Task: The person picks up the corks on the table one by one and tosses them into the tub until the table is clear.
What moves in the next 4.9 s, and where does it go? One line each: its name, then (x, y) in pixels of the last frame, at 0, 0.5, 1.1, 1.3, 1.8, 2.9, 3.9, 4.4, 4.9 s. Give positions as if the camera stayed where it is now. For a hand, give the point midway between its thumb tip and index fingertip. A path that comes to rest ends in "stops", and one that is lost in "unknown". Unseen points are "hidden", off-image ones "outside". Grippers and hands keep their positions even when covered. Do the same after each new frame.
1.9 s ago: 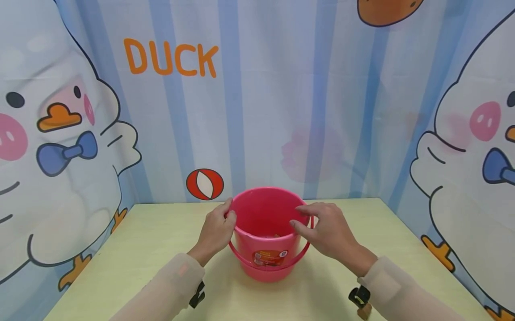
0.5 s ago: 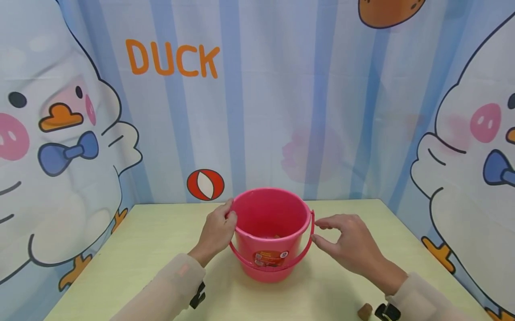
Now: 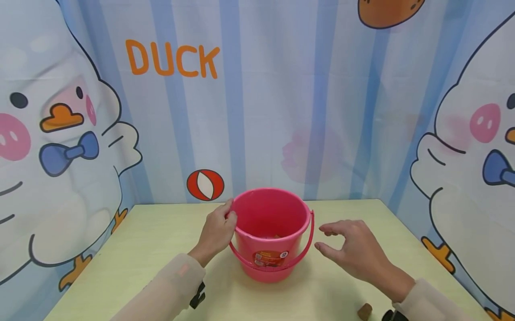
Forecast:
right hand: (312, 231) (315, 235) (322, 246) (324, 250) (330, 259) (344, 276) (352, 294) (352, 299) (352, 300)

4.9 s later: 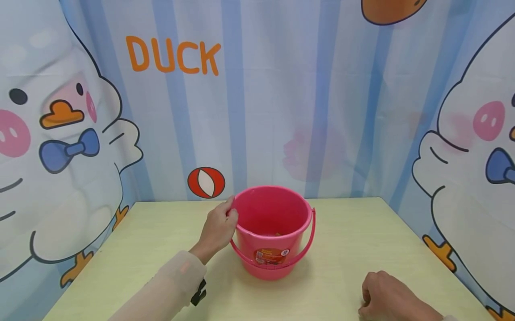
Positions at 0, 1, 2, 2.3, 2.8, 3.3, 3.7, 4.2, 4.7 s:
small brown cork: hidden (355, 286) (343, 263) (340, 260) (335, 253) (329, 244) (323, 239) (319, 231) (313, 222)
right hand: (352, 298) (345, 278) (331, 259) (328, 255) (324, 247) (319, 239) (314, 234) (310, 229) (305, 218)

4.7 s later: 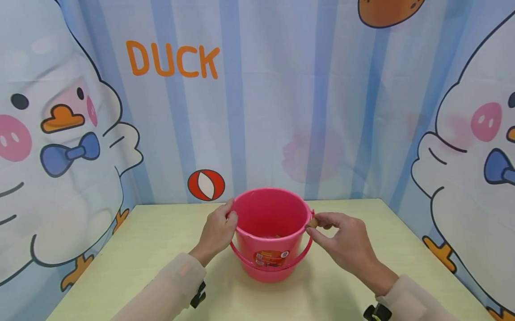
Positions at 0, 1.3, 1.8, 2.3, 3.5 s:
small brown cork: (312, 224) (301, 216) (298, 216) (294, 217) hidden
right hand: (304, 220) (293, 216) (291, 216) (288, 217) (292, 215)

